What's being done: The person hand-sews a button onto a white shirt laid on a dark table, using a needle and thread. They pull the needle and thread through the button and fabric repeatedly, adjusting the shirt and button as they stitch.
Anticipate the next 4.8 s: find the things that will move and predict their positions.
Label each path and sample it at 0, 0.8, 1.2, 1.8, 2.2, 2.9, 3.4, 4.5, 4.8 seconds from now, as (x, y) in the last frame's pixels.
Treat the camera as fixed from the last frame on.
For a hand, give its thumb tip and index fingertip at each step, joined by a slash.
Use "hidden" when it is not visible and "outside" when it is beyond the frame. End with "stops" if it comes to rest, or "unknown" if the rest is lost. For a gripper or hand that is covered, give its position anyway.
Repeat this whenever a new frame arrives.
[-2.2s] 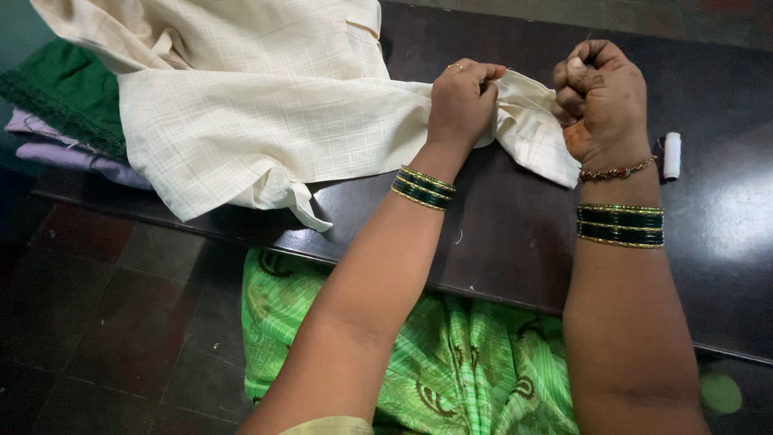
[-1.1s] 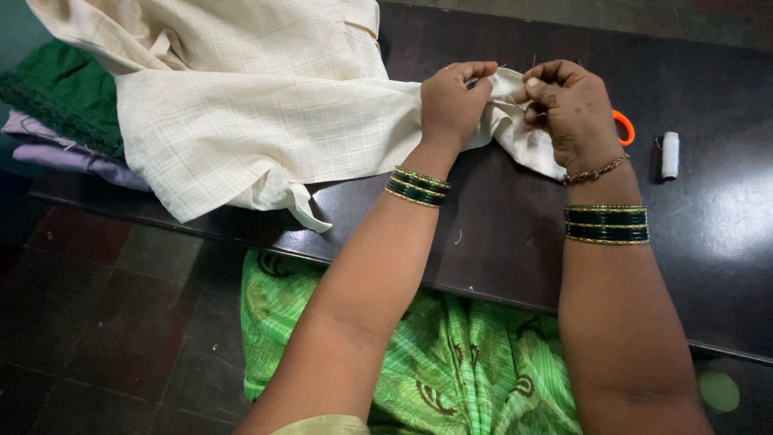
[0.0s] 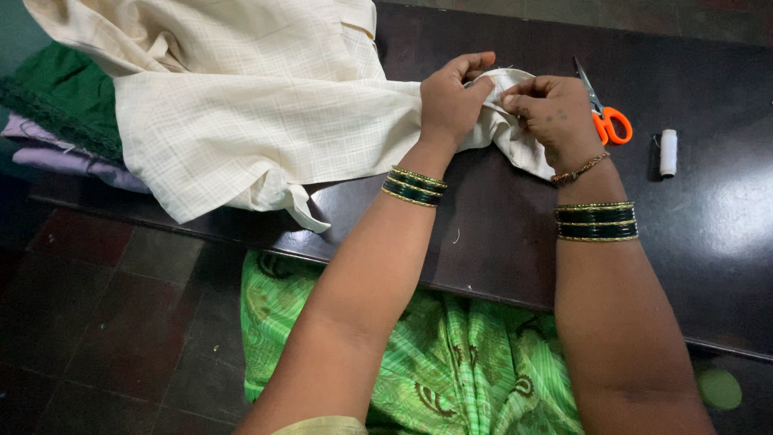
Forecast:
left hand: (489, 79)/(490, 55) (492, 79)/(495, 66) (496, 83)/(501, 72) (490, 78)/(470, 41) (489, 80)/(471, 42) (488, 80)/(474, 45) (493, 83)/(484, 50) (486, 74)/(478, 45) (482, 72)/(477, 46)

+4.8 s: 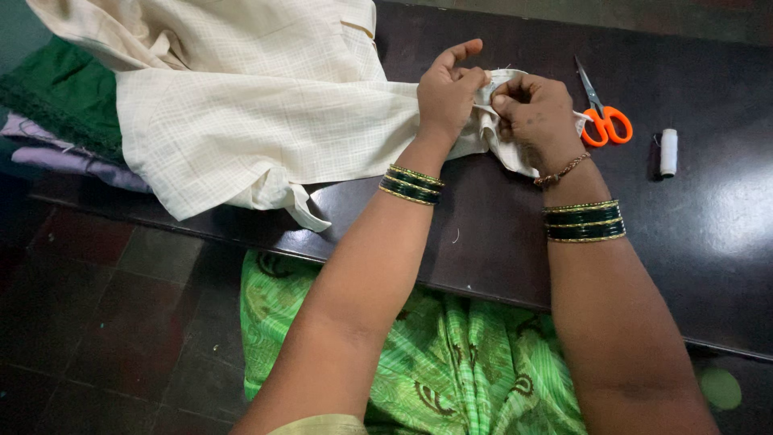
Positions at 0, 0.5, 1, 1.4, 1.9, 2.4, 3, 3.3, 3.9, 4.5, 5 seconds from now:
sewing needle with white thread: (492, 95) (492, 92) (499, 84) (498, 84) (498, 91) (500, 89) (516, 85) (514, 88) (519, 93) (511, 87) (503, 84)
left hand: (482, 72)/(477, 46) (485, 75)/(482, 46) (491, 79)/(479, 46) (490, 77)/(470, 44) (491, 72)/(467, 40) (488, 75)/(464, 41) (504, 90)/(491, 51) (508, 95)/(499, 52) (511, 101)/(509, 58) (502, 86)/(485, 48) (493, 78)/(475, 45)
right hand: (494, 99)/(493, 100) (493, 95)/(495, 95) (499, 87)/(499, 89) (497, 98)/(498, 91) (499, 104)/(508, 82) (504, 98)/(518, 64) (526, 72)/(538, 57) (525, 71)/(536, 59) (524, 79)/(535, 67) (517, 81)/(528, 67) (507, 94)/(515, 80)

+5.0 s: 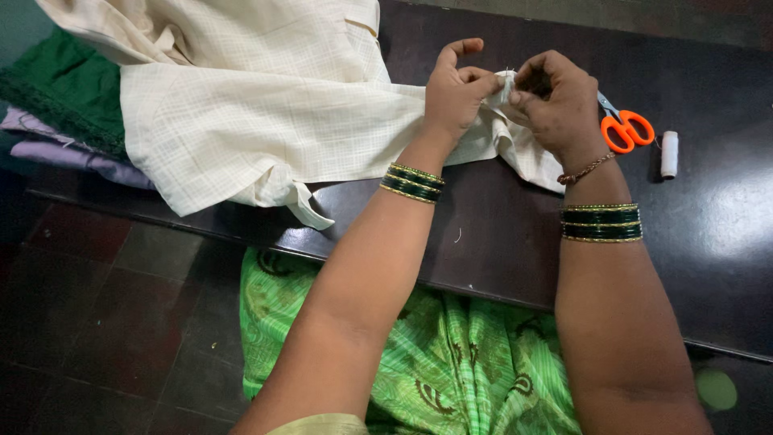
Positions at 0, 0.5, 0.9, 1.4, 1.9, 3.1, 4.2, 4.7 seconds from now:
sewing needle with white thread: (507, 85) (504, 82) (504, 78) (504, 75) (509, 70) (517, 71) (523, 87) (528, 84)
left hand: (497, 79)/(479, 45) (493, 75)/(476, 47) (493, 72)/(477, 44) (493, 74)/(479, 47) (498, 78)/(486, 49) (504, 89)/(495, 56) (510, 100)/(505, 66) (513, 101)/(510, 66)
right hand: (511, 94)/(519, 81) (505, 97)/(510, 86) (496, 102)/(509, 84) (502, 98)/(509, 87) (506, 97)/(510, 90) (534, 71)/(531, 69) (525, 76)/(526, 81) (534, 69)/(524, 85)

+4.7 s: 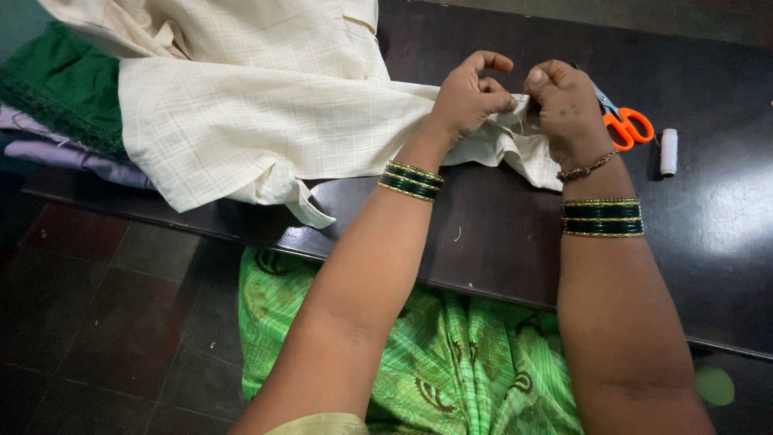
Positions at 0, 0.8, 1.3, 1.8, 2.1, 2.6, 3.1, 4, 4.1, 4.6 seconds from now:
sewing needle with white thread: (528, 85) (546, 78) (558, 70) (571, 66) (585, 62) (602, 59) (642, 58) (668, 63) (668, 60) (647, 44)
left hand: (513, 102)/(510, 67) (516, 107)/(514, 81) (515, 107)/(515, 82) (516, 108)/(516, 82) (514, 108)/(515, 83) (514, 109)/(515, 84) (515, 109)/(517, 86) (517, 109)/(527, 102) (515, 109)/(532, 99) (509, 95)/(521, 83)
right hand: (533, 70)/(524, 85) (558, 56)/(544, 69) (570, 51)/(556, 62) (588, 46)/(576, 54) (605, 45)/(591, 52) (623, 44)/(605, 50) (663, 46)/(652, 43) (697, 55)/(679, 51) (686, 54)/(677, 47) (653, 42)/(647, 46)

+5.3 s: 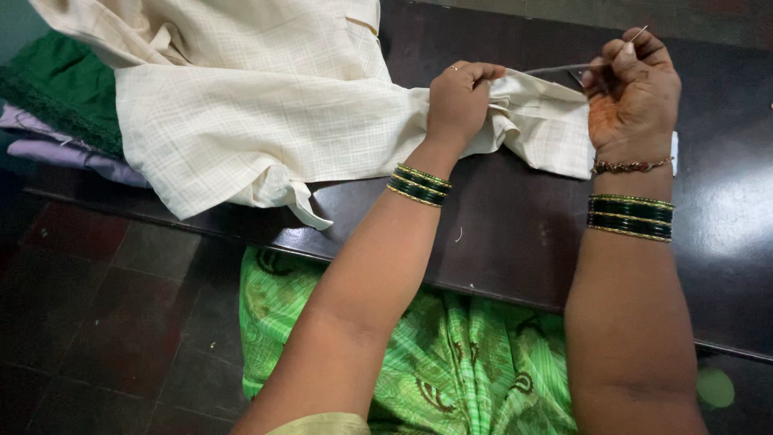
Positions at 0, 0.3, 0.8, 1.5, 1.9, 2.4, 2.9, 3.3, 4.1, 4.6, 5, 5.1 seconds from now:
sewing needle with white thread: (638, 35) (629, 38) (573, 65) (553, 68) (541, 71) (515, 87) (500, 104) stops
right hand: (628, 38)/(630, 34) (630, 34)/(632, 27) (568, 67)/(566, 65) (552, 74)/(550, 74) (541, 78)/(534, 75) (518, 91)/(516, 91) (506, 105)/(505, 103) stops

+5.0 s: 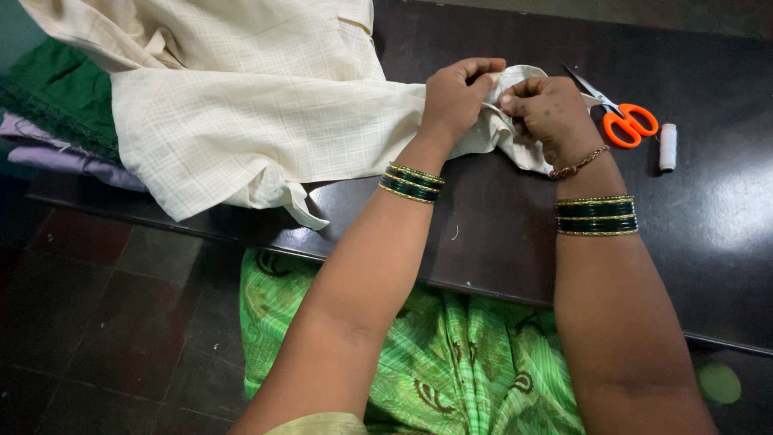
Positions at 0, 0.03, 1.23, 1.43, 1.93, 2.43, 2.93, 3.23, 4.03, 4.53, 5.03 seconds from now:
sewing needle with white thread: (498, 98) (498, 98) (501, 90) (502, 90) (504, 87) (503, 80) (499, 73) (501, 72) (499, 75) (516, 84) (515, 90)
left hand: (492, 76)/(501, 65) (492, 77)/(501, 66) (497, 75)/(499, 65) (497, 78)/(499, 65) (497, 80)/(502, 69) (497, 84)/(495, 53) (496, 78)/(485, 50) (497, 80)/(488, 54) (491, 84)/(481, 52) (499, 93)/(496, 61) (507, 101)/(506, 67)
right hand: (503, 99)/(501, 102) (503, 99)/(501, 102) (502, 95)/(500, 99) (501, 93)/(499, 99) (504, 90)/(499, 98) (504, 89)/(513, 88) (506, 96)/(517, 86) (505, 94)/(516, 82) (524, 84)/(532, 72) (526, 70)/(544, 55) (524, 72)/(543, 55)

